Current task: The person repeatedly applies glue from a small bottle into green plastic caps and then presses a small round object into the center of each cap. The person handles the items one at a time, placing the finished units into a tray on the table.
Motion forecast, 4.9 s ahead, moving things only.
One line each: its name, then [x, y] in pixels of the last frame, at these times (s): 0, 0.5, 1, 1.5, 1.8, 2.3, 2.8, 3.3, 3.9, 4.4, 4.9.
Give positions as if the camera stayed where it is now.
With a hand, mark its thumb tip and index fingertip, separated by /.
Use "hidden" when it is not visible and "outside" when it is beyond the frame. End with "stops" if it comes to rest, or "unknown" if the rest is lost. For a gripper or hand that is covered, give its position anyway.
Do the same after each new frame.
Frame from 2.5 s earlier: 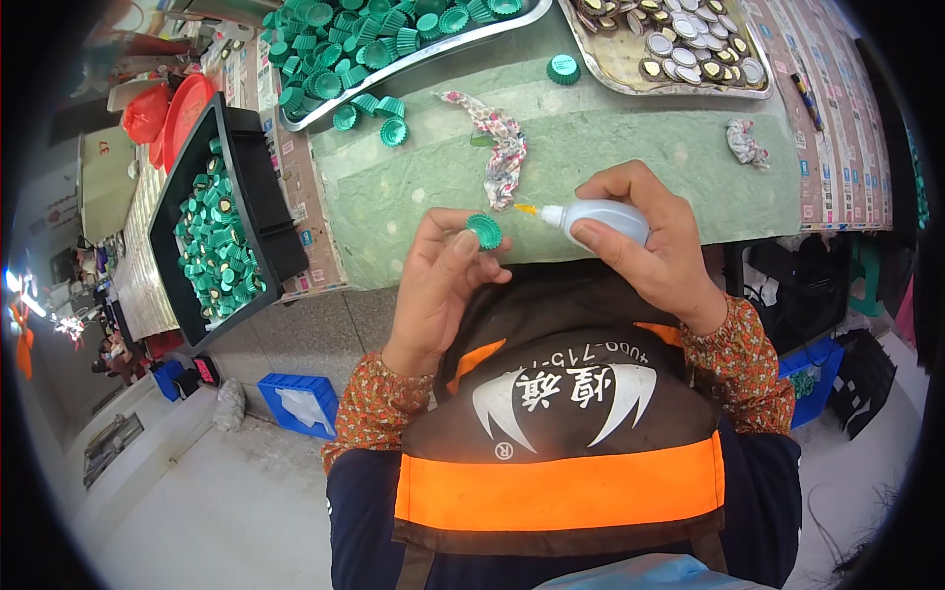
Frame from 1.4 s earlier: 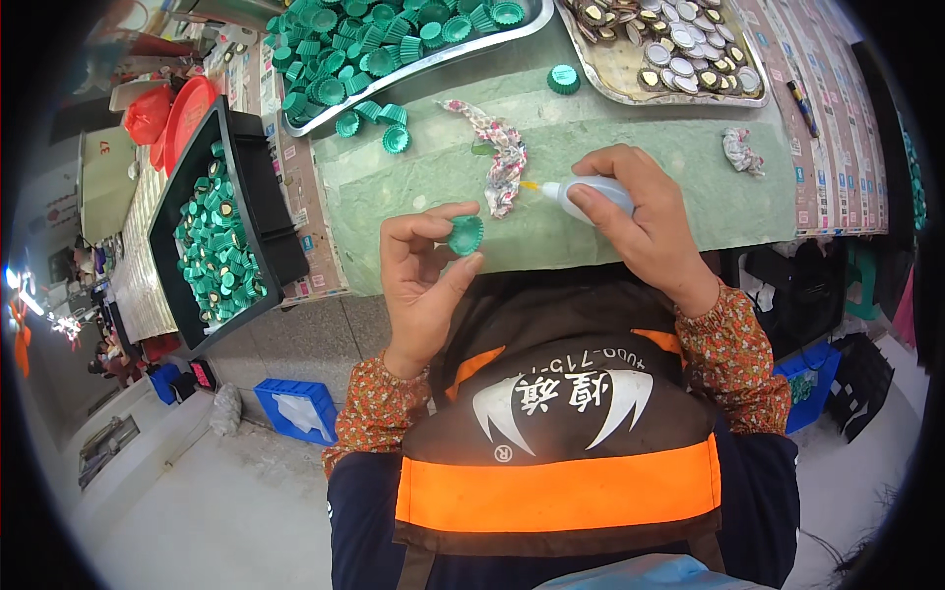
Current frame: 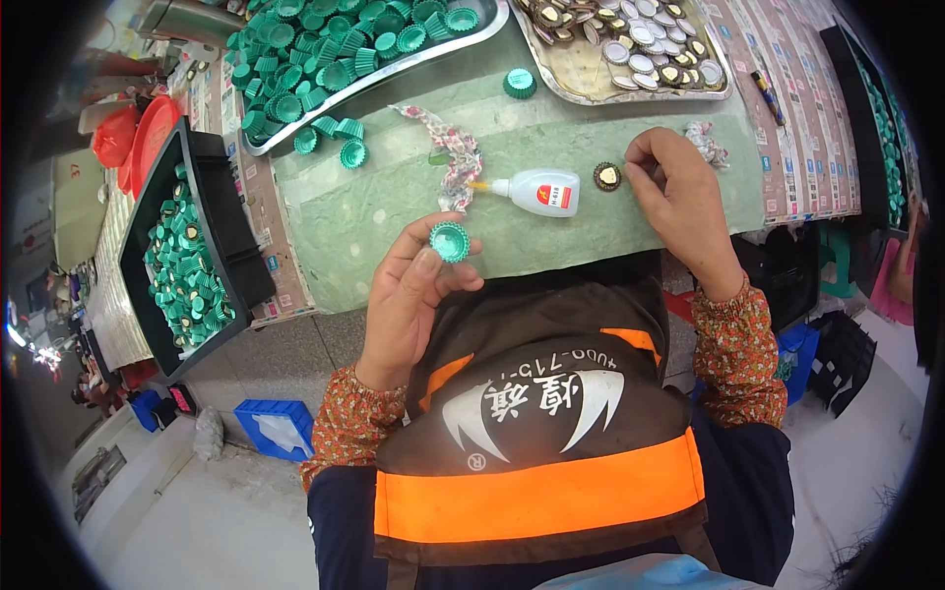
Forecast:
small glue bottle with yellow nozzle: [542, 192] [542, 192] [542, 192] [542, 192] [542, 192] [542, 192] [542, 192] [540, 192] [549, 206] [535, 218] [541, 225]
green fluted plastic cap: [449, 242] [461, 244] [474, 248] [475, 257] [475, 260] [475, 261] [447, 260] hidden hidden hidden hidden
brown round insert with cream heart: [607, 177] [607, 176] [498, 256] [484, 259] [482, 263] [473, 268] [443, 262] hidden hidden hidden hidden
green fluted plastic cap: [353, 153] [353, 153] [353, 153] [353, 153] [353, 153] [353, 153] [353, 153] [353, 153] [455, 213] [494, 252] [443, 234]
left hand: [428, 249]/[449, 215] [432, 248]/[465, 215] [450, 256]/[481, 223] [454, 255]/[483, 227] [460, 258]/[488, 232] [471, 269]/[468, 241] [431, 257]/[431, 232] [279, 198]/[282, 177] [461, 216]/[453, 188] [505, 280]/[497, 219] [419, 240]/[458, 206]
right hand: [635, 170]/[638, 157] [622, 191]/[617, 162] [526, 274]/[502, 232] [512, 280]/[484, 240] [508, 285]/[493, 255] [495, 278]/[497, 249] [478, 283]/[483, 262] [561, 217]/[545, 174] [520, 227]/[525, 195] [505, 238]/[514, 214] [528, 247]/[516, 190]

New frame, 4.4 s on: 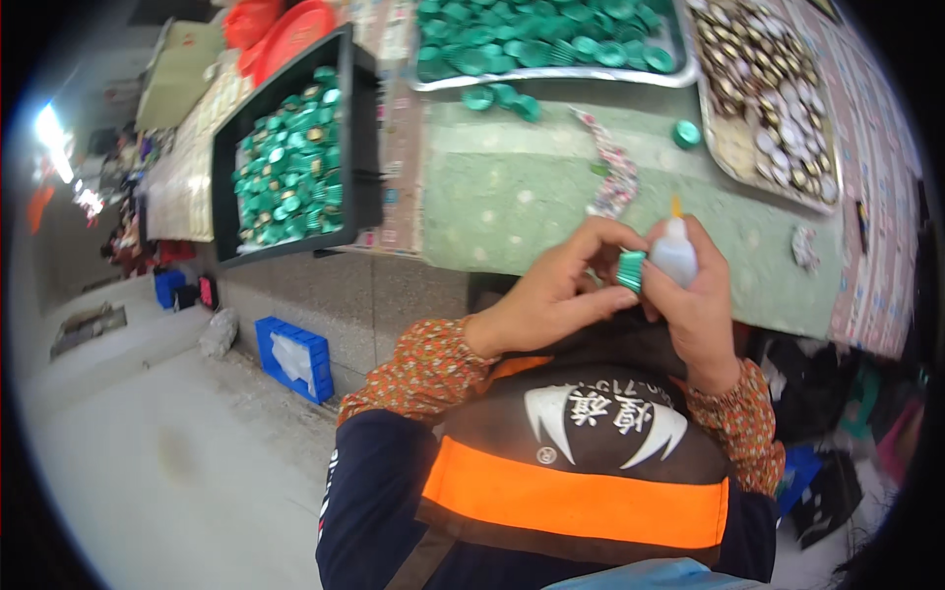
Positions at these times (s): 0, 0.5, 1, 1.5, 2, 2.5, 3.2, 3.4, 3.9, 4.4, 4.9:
small glue bottle with yellow nozzle: [673, 255] [680, 262] [672, 316] [667, 317] [665, 317] [678, 298] [675, 255] [666, 272] [642, 287] [674, 235] [674, 219]
green fluted plastic cap: [631, 270] [589, 236] [595, 249] [600, 259] [601, 262] [589, 256] [566, 245] [563, 244] [563, 246] [560, 239] [560, 229]
left hand: [624, 299]/[636, 243] [566, 232]/[600, 218] [569, 238]/[603, 224] [575, 245]/[609, 234] [576, 246]/[611, 240] [557, 240]/[594, 253] [559, 260]/[547, 228] [558, 260]/[545, 226] [562, 267]/[544, 228] [564, 261]/[548, 200] [549, 238]/[567, 207]
right hand: [639, 262]/[652, 245] [658, 277]/[667, 225] [643, 324]/[660, 289] [640, 322]/[654, 296] [643, 318]/[656, 298] [654, 301]/[666, 276] [663, 264]/[670, 232] [651, 281]/[658, 247] [623, 295]/[636, 256] [672, 231]/[677, 214] [737, 176]/[750, 162]

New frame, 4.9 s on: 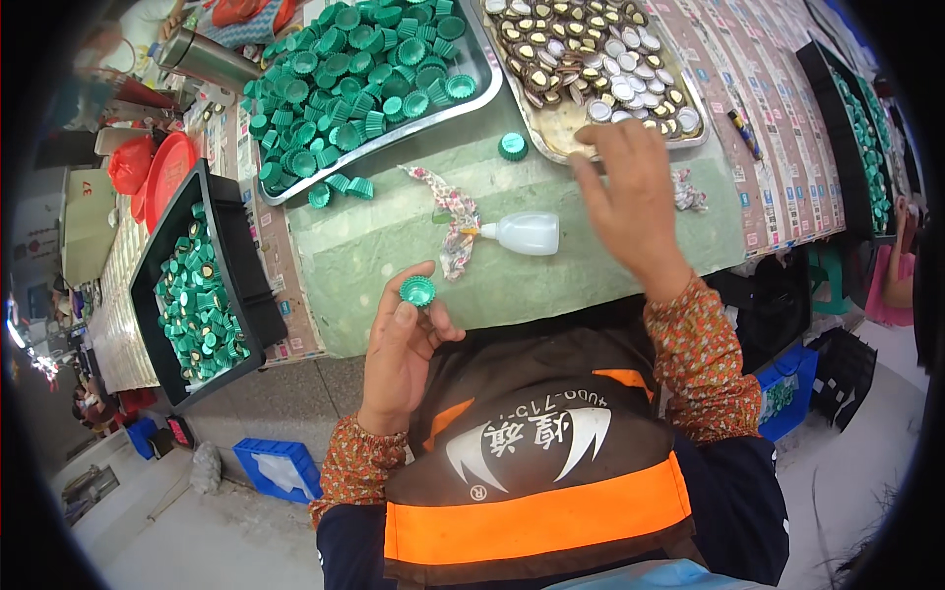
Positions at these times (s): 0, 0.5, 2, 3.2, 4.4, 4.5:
green fluted plastic cap: [418, 291] [423, 295] [441, 284] [466, 303] [474, 311] [475, 310]
brown round insert with cream heart: hidden hidden [600, 234] [481, 306] stops
left hand: [410, 303]/[427, 263] [426, 313]/[421, 262] [405, 284]/[436, 253] [444, 303]/[471, 274] [456, 313]/[480, 286] [456, 313]/[479, 286]
right hand: [578, 160]/[586, 141] [604, 114]/[604, 104] [611, 248]/[613, 222] [491, 326]/[487, 292] [490, 330]/[494, 302] [490, 331]/[494, 304]

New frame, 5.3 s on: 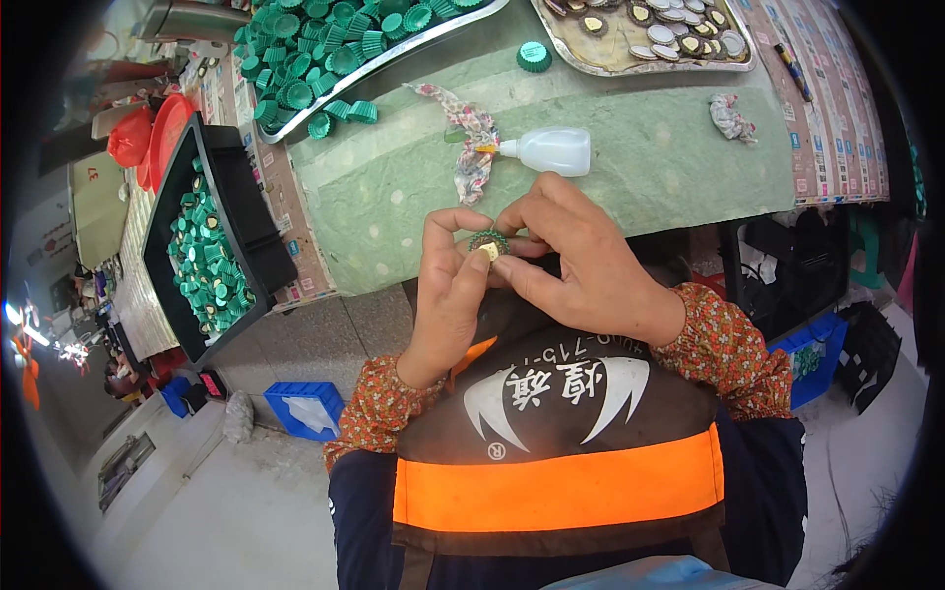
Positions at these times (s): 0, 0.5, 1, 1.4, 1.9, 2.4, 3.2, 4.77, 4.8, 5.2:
small glue bottle with yellow nozzle: [554, 150] [554, 150] [554, 150] [542, 150] [538, 180] [542, 182] [562, 265] [575, 177] [574, 173] [539, 154]
green fluted plastic cap: [363, 112] [363, 112] [363, 112] [363, 115] [489, 198] [499, 220] [465, 219] [449, 226] [448, 227] [441, 227]
left hand: [487, 249]/[485, 217] [486, 256]/[479, 233] [200, 264]/[202, 229] [363, 127]/[358, 104] [494, 207]/[487, 175] [499, 238]/[511, 192] [447, 237]/[470, 180] [461, 242]/[446, 202] [463, 243]/[441, 201] [464, 247]/[428, 214]
right hand: [510, 266]/[519, 231] [498, 265]/[513, 250] [569, 211]/[563, 195] [567, 176]/[537, 121] [509, 205]/[515, 161] [512, 206]/[520, 168] [539, 279]/[537, 236] [559, 192]/[562, 159] [558, 186]/[561, 154] [535, 161]/[536, 133]

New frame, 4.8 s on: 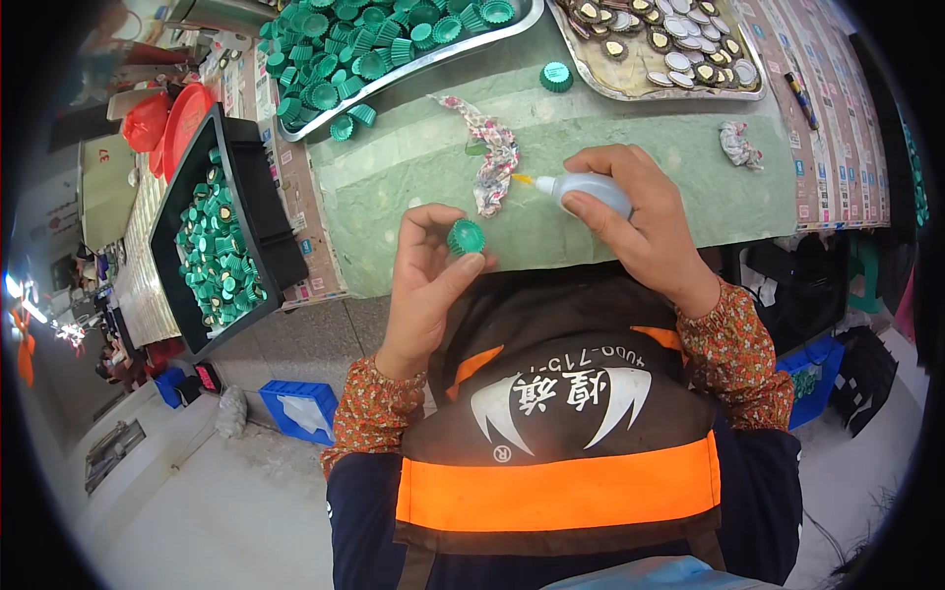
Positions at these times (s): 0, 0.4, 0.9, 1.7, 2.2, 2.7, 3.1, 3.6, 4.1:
small glue bottle with yellow nozzle: [591, 193] [557, 172] [564, 164] stops
green fluted plastic cap: [465, 237] [458, 236] [463, 225] [480, 228] [484, 226] [496, 230] [499, 242] [506, 247] [506, 248]
brown round insert with cream heart: hidden hidden hidden [641, 166] [652, 166] [555, 226] [509, 245] stops
left hand: [479, 254]/[459, 212] [478, 258]/[446, 223] [470, 251]/[451, 203] [474, 251]/[487, 194] [459, 232]/[482, 193] [465, 237]/[498, 199] [469, 238]/[508, 215] [477, 241]/[512, 219] [499, 255]/[509, 221]
right hand: [574, 204]/[578, 173] [551, 178]/[554, 152] [640, 65]/[644, 47] [674, 168]/[659, 154] [664, 183]/[666, 154] [582, 243]/[568, 204] [536, 268]/[509, 222] [540, 270]/[511, 223] [534, 268]/[514, 231]

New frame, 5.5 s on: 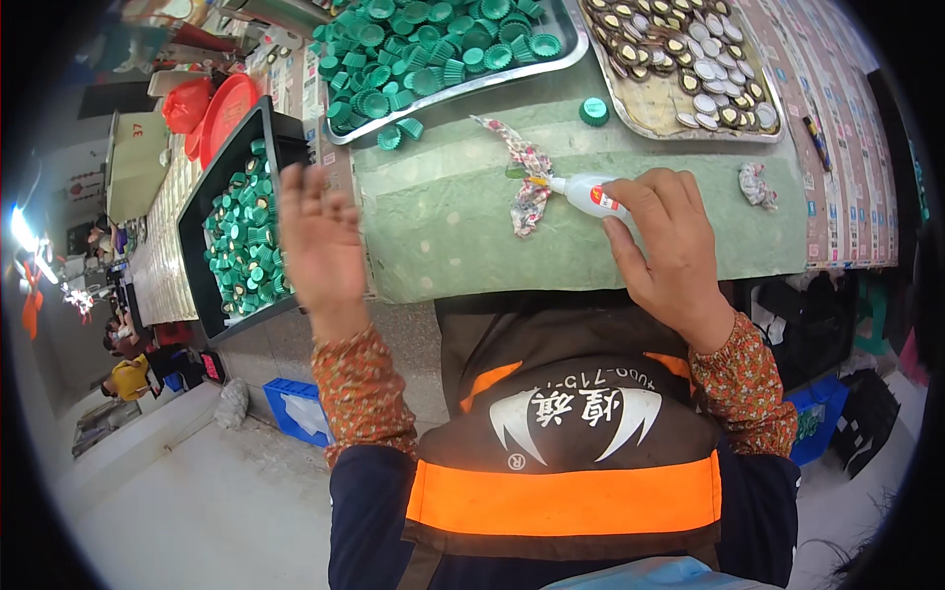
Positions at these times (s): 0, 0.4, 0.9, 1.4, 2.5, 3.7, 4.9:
small glue bottle with yellow nozzle: [595, 195] [585, 195] [616, 203] [586, 209] [612, 252] [599, 290] [598, 271]
green fluted plastic cap: [411, 128] [443, 151] [489, 186] [541, 229] [504, 234] [524, 253] [503, 257]
left hand: [302, 191]/[306, 165] [419, 144]/[423, 123] [413, 140]/[412, 125] [536, 261]/[545, 248] [475, 236]/[519, 209] [496, 252]/[535, 230] [505, 274]/[492, 238]
right hand: [621, 224]/[615, 190] [611, 218]/[590, 170] [609, 220]/[610, 192] [550, 229]/[557, 211] [595, 274]/[591, 219] [576, 294]/[581, 272] [581, 275]/[589, 250]

